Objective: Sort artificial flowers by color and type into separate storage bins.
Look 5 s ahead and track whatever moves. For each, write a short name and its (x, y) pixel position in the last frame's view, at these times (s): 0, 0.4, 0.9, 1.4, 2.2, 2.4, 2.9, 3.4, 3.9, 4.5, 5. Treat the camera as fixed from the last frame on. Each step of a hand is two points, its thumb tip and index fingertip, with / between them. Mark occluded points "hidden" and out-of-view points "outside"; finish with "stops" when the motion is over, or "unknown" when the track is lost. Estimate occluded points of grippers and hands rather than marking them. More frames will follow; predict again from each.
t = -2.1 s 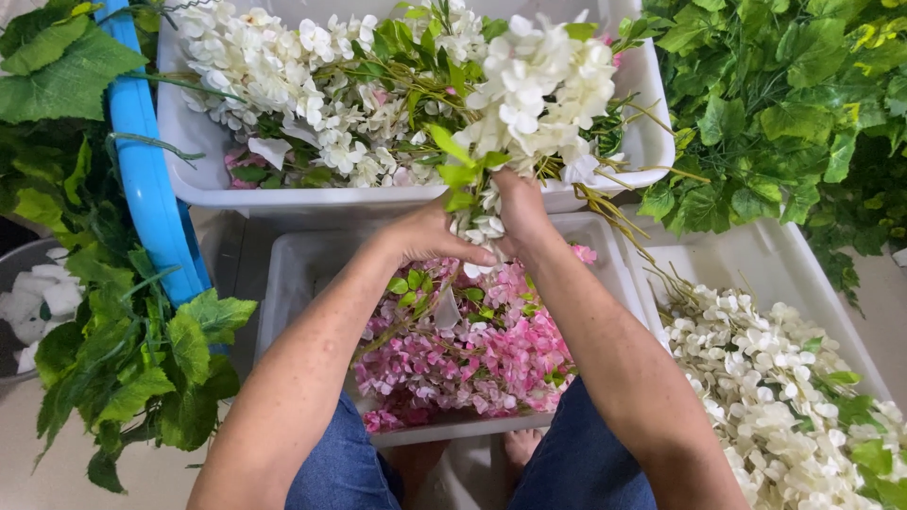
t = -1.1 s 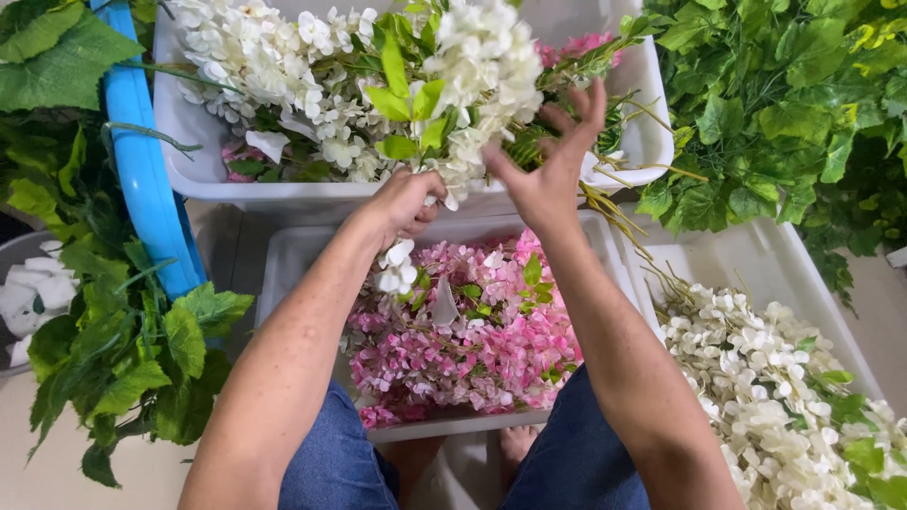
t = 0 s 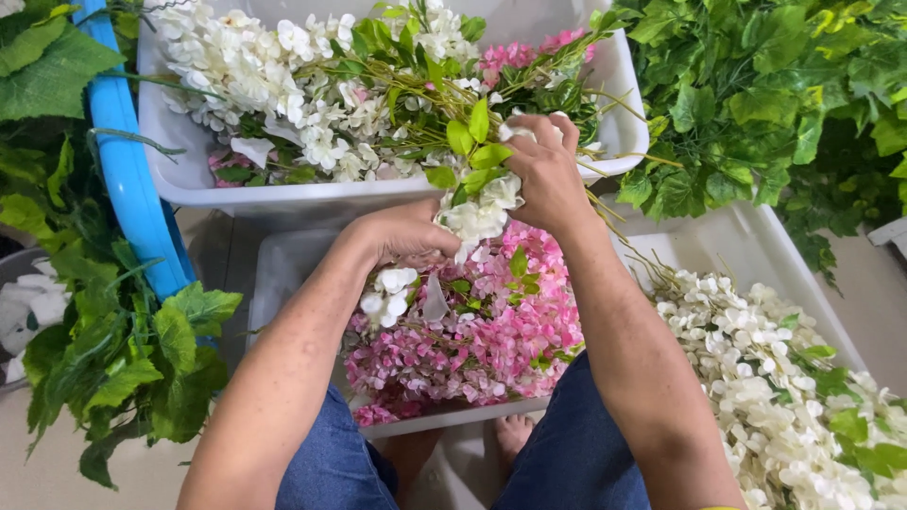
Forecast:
white flower spray with green leaves: (482, 191) (536, 188) (726, 256) (881, 375) (864, 451) (830, 446) (801, 453) (871, 461) (850, 452) (850, 452) hidden
left hand: (458, 256)/(450, 242) (465, 229)/(462, 199) (599, 234)/(656, 181) (782, 293)/(851, 275) (760, 430)/(833, 402) (738, 425)/(790, 400) (726, 429)/(773, 411) (774, 452)/(823, 402) outside (770, 318)/(782, 224) (477, 222)/(451, 153)
right hand: (512, 197)/(503, 167) (588, 183)/(578, 154) (785, 290)/(786, 248) outside (806, 469)/(877, 469) (786, 458)/(832, 452) (746, 460)/(794, 454) (806, 467)/(891, 465) outside (778, 294)/(854, 249) (477, 198)/(511, 142)

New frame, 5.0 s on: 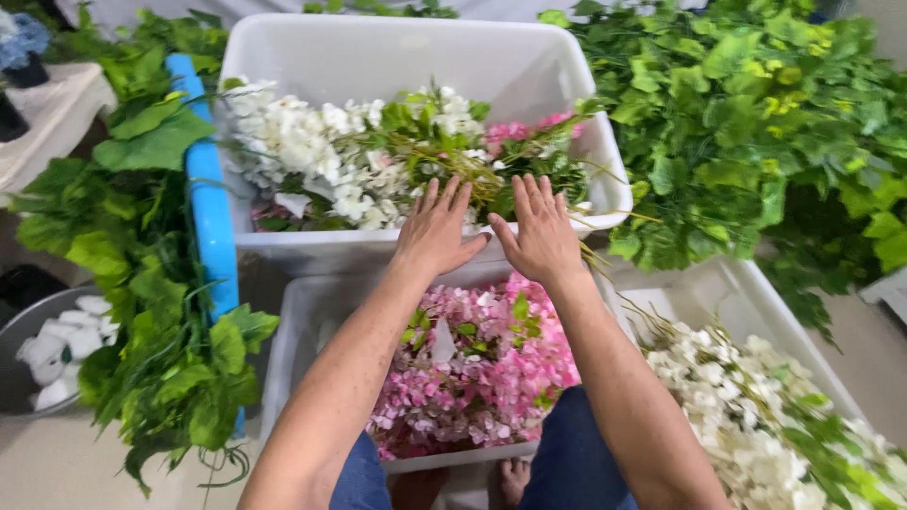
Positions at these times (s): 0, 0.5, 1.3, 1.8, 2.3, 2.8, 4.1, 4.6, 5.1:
white flower spray with long stem: hidden hidden hidden hidden hidden hidden (432, 190) (417, 205) (419, 203)
left hand: (487, 239)/(468, 187) (441, 247)/(426, 221) (441, 244)/(428, 219) (449, 242)/(434, 225) (444, 242)/(431, 231) (434, 237)/(419, 184) (454, 264)/(466, 248) (428, 216)/(396, 224) (454, 252)/(444, 238)
right hand: (488, 220)/(516, 180) (458, 220)/(469, 210) (479, 213)/(481, 198) (456, 206)/(448, 179) (445, 190)/(448, 180) (435, 230)/(443, 219) (471, 215)/(473, 215) (448, 272)/(451, 267) (457, 222)/(455, 228)

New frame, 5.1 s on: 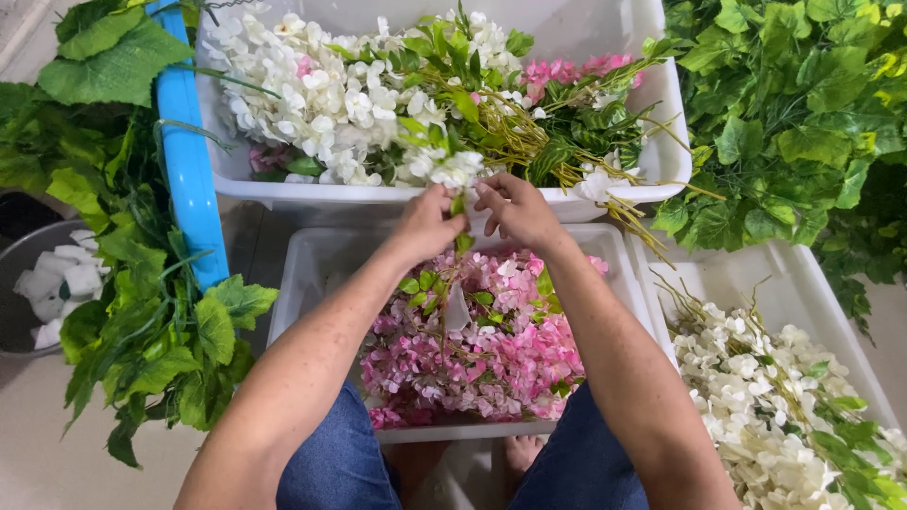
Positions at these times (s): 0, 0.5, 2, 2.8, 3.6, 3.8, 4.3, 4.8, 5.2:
white flower spray with long stem: (437, 163) (468, 168) (465, 201) (516, 220) (551, 260) (521, 252) (480, 176) (468, 215) (461, 269)
left hand: (474, 224)/(463, 205) (490, 268)/(484, 234) (497, 282)/(514, 258) (451, 247)/(462, 227) (490, 272)/(543, 251) (467, 259)/(514, 237) (447, 219)/(453, 218) (447, 240)/(441, 247) (432, 212)/(441, 207)
right hand: (480, 188)/(477, 194) (489, 208)/(487, 195) (499, 208)/(498, 176) (541, 177)/(512, 177) (506, 196)/(499, 180) (512, 195)/(537, 175) (534, 168)/(546, 112) (470, 287)/(465, 214) (469, 301)/(475, 268)

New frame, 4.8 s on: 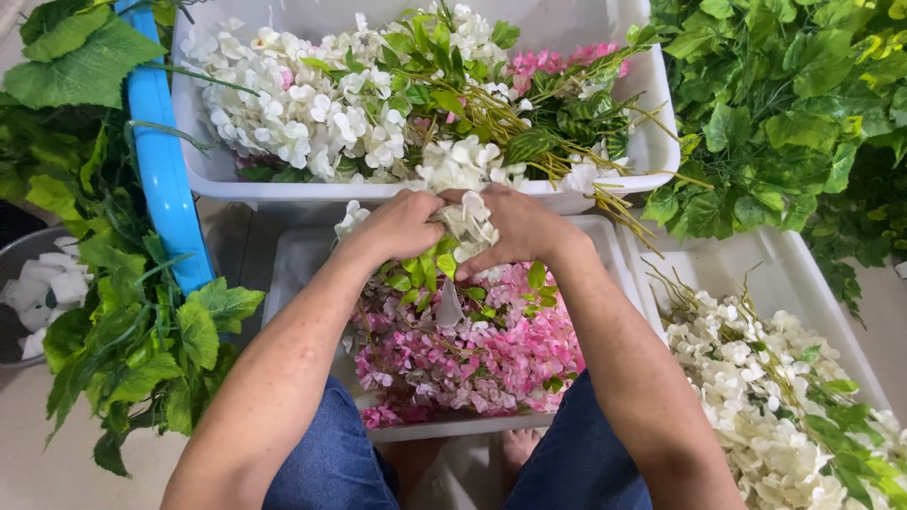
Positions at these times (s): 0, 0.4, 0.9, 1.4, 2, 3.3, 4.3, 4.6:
white flower spray with long stem: (456, 210) (450, 264) (468, 233) (472, 242) (503, 192) (438, 157) (507, 150) (476, 140)
left hand: (436, 235)/(431, 243) (419, 207)/(428, 202) (432, 205)/(435, 179) (472, 224)/(459, 177) (475, 213)/(400, 98) (440, 178)/(443, 169) (453, 223)/(450, 233) (424, 206)/(421, 216)
right hand: (459, 283)/(453, 208) (459, 297)/(465, 262) (453, 238)/(468, 143) (461, 216)/(471, 203) (526, 151)/(524, 118) (429, 238)/(430, 176) (492, 164)/(481, 144) (475, 173)/(477, 160)

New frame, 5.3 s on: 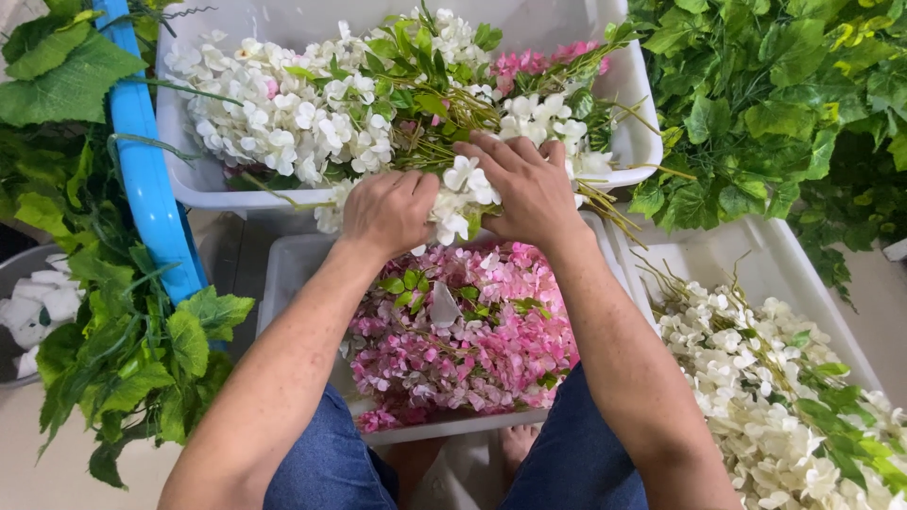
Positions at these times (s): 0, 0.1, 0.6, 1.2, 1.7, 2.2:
white flower spray with long stem: (465, 191) (467, 191) (464, 178) (472, 167) (476, 155) (522, 166)
left hand: (432, 197)/(422, 200) (443, 195)/(423, 197) (404, 168)/(412, 169) (386, 157)/(399, 153) (360, 139)/(362, 120) (397, 149)/(408, 106)
right hand: (487, 211)/(460, 146) (486, 218)/(482, 181) (510, 186)/(493, 163) (531, 153)/(506, 138) (564, 163)/(528, 135) (621, 175)/(584, 139)

